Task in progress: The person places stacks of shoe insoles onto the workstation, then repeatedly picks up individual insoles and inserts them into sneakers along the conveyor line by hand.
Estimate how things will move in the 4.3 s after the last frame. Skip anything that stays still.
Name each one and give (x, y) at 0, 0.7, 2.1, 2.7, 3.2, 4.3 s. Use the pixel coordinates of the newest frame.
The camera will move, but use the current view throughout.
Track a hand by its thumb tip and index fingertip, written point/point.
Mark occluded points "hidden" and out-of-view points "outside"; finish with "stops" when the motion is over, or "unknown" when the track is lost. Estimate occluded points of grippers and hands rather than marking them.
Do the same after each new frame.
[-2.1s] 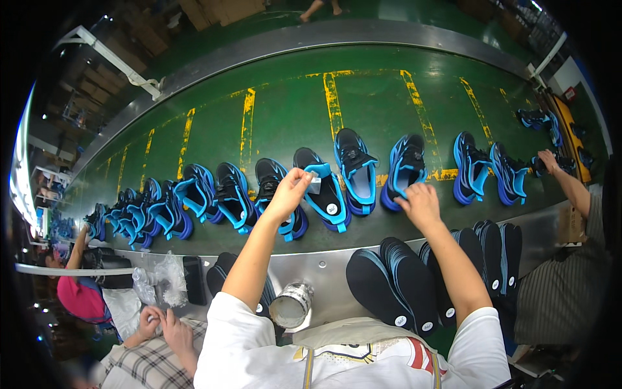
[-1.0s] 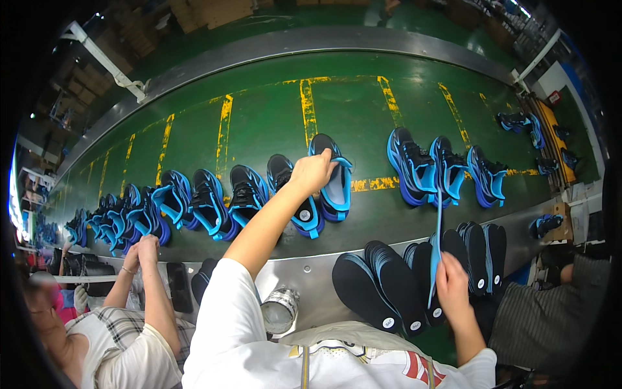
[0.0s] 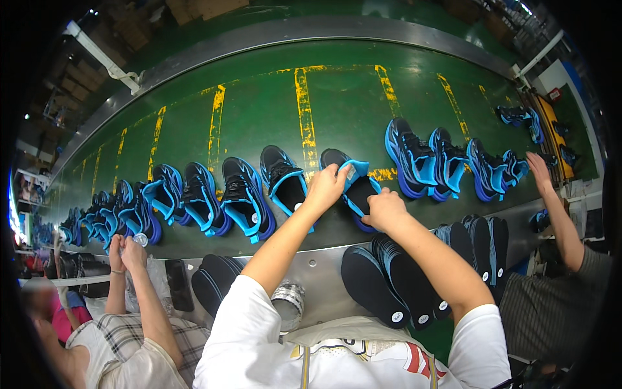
black and blue sneaker: (350, 189) (355, 189) (358, 189) (357, 191) (370, 193) (352, 191)
left hand: (348, 167)/(335, 178) (346, 173)/(336, 185) (356, 188)/(345, 176) (347, 185)/(345, 181) (367, 160)/(362, 168) (355, 208)/(353, 205)
right hand: (369, 220)/(376, 207) (363, 207)/(365, 204) (377, 226)/(381, 221) (383, 233)/(383, 229) (387, 227)/(389, 216) (386, 234)/(388, 228)

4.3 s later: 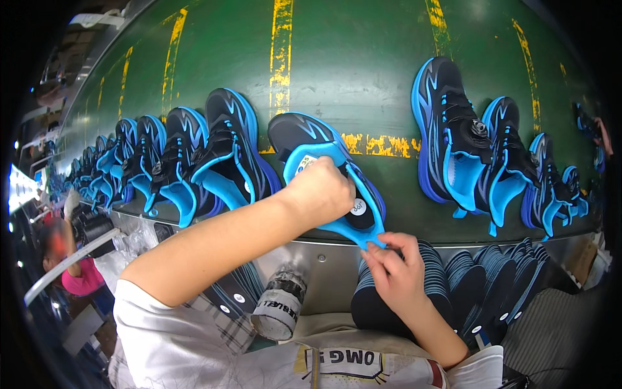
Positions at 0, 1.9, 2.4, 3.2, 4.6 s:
black and blue sneaker: (328, 180) (298, 160) stops
black and blue sneaker: (447, 136) (430, 156) (426, 153) (428, 151) (430, 167)
black insole with blue underside: (354, 199) (304, 204) stops
black insole with blue underside: hidden (453, 184) (443, 178) (441, 173) (448, 199)
left hand: (335, 199)/(333, 193) (457, 133)/(431, 142) (456, 139)/(439, 135) (450, 136)/(431, 143) (441, 169)/(445, 150)
right hand: (367, 255)/(373, 249) (454, 200)/(455, 199) (435, 178)/(440, 173) (440, 184)/(443, 181) (444, 243)/(447, 228)

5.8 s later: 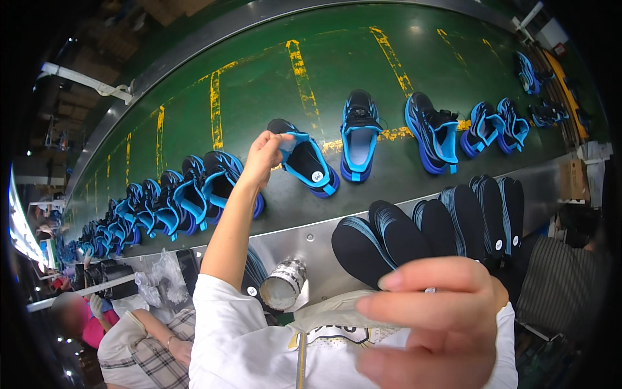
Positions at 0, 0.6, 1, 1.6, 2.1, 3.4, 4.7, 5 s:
black and blue sneaker: (360, 136) (358, 137) (377, 155) (371, 153) (370, 154) (373, 159) (363, 150) (367, 148)
black insole with blue underside: (400, 238) (408, 243) (442, 205) (379, 159) (377, 161) (378, 167) (368, 156) (373, 153)
black insole with blue underside: hidden hidden (431, 236) (431, 236) (431, 236) (431, 236) (431, 236) (461, 231)
left hand: (280, 135)/(278, 144) (358, 138)/(353, 110) (380, 129)/(358, 132) (376, 132)/(364, 137) (366, 127)/(362, 137) (364, 133)/(345, 124) (354, 142)/(348, 135) (340, 122)/(346, 129)
right hand: (375, 368)/outside (414, 287)/(425, 261) (451, 217)/(451, 212) (385, 172)/(387, 166) (387, 176)/(387, 174) (392, 189)/(398, 182) (414, 233)/(412, 211) (417, 277)/(425, 249)

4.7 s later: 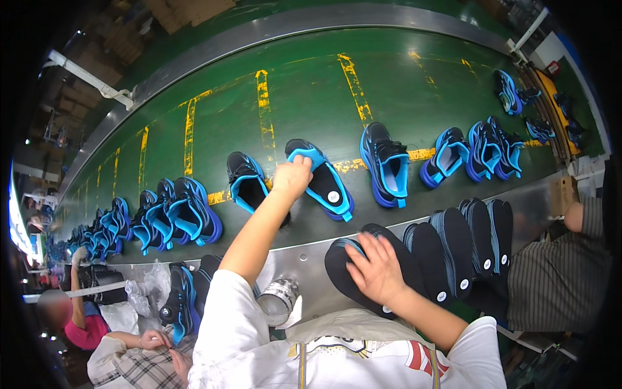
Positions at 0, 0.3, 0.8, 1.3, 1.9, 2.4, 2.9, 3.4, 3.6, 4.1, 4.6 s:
black insole with blue underside: (394, 258) (397, 268) (429, 219) (391, 173) (390, 175) (415, 253) (441, 253) stops
black insole with blue underside: hidden hidden hidden hidden hidden (501, 223) (503, 234) (520, 190) (473, 186) (403, 170) (401, 172)
left hand: (308, 173)/(303, 166) (288, 157)/(294, 163) (363, 157)/(360, 146) (386, 139)/(376, 151) (390, 161)/(389, 146) (383, 153)/(374, 153) (339, 157)/(335, 164) (386, 175)/(372, 160) (395, 160)/(383, 137) (396, 143)/(389, 156) (396, 150)/(383, 156)
right hand: (352, 268)/(350, 246) (360, 308)/(368, 282) (434, 247)/(444, 233) (398, 183)/(398, 183) (394, 181)/(396, 179) (418, 280)/(428, 261) (491, 250)/(499, 245) (513, 214)/(519, 202) (468, 208)/(469, 209) (398, 181)/(401, 181) (410, 192)/(411, 188)

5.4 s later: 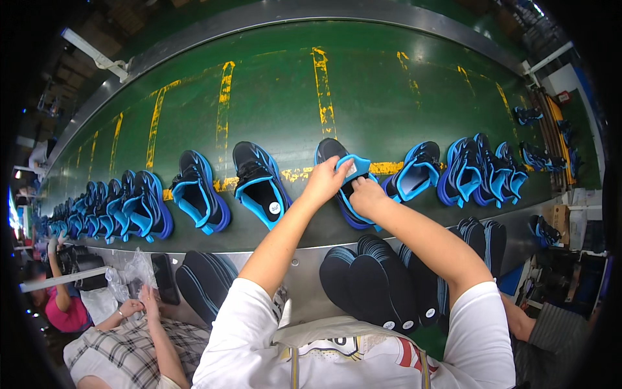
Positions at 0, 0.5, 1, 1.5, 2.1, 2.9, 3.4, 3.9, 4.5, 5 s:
black and blue sneaker: (414, 173) (414, 173) (414, 173) (414, 173) (404, 175) (399, 174) (399, 175) (397, 175) (398, 173) (407, 182)
black insole with blue underside: (352, 191) (353, 196) (366, 209) (364, 201) stops
black insole with blue underside: hidden hidden (482, 252) (491, 252) (523, 231) (411, 180) (407, 179) (401, 182) (408, 187) (420, 196)
left hand: (350, 163)/(340, 168) (353, 174)/(341, 153) (361, 196)/(350, 188) (405, 166)/(414, 134) (405, 165)/(396, 154) (405, 156)/(392, 162) (410, 155)/(398, 166) (406, 156)/(396, 166) (409, 171)/(406, 157) (411, 192)/(414, 185)
right hand: (358, 204)/(357, 198) (360, 221)/(371, 220) (381, 249)/(382, 237) (483, 245)/(494, 232) (521, 250)/(525, 245) (410, 200)/(414, 194) (411, 191)/(410, 189) (403, 194)/(404, 193) (411, 212)/(416, 211) (429, 234)/(431, 227)

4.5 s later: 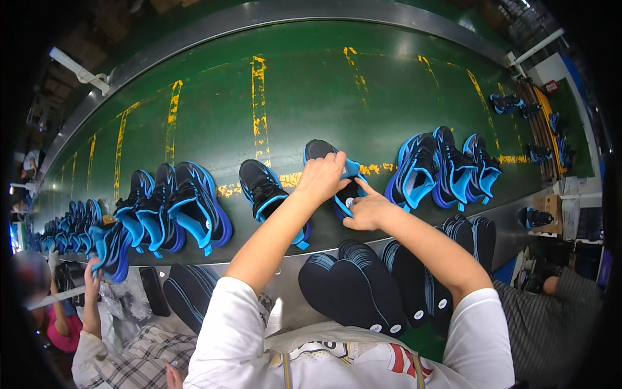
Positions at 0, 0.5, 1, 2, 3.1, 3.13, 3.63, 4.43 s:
black and blue sneaker: (412, 171) (412, 171) (412, 171) (408, 171) (403, 182) (403, 182) (402, 177) (410, 181)
black insole with blue underside: (373, 285) (373, 285) (373, 285) (373, 285) (373, 285) (373, 285) (393, 269) (440, 207)
black insole with blue underside: (347, 194) (354, 205) (347, 193) stops
black insole with blue underside: hidden (464, 252) (464, 252) (493, 219) (483, 239) (482, 243) (493, 247) (493, 247)
left hand: (345, 178)/(339, 163) (343, 201)/(344, 194) (270, 126)/(275, 128) (415, 152)/(399, 143) (404, 174)/(396, 159) (404, 173)/(396, 160) (403, 170)/(400, 167) (418, 177)/(404, 182)
right hand: (351, 221)/(360, 218) (371, 244)/(373, 237) (436, 243)/(440, 232) (491, 241)/(499, 230) (480, 262)/(489, 250) (481, 263)/(489, 251) (384, 313)/(396, 288) (468, 229)/(469, 228)

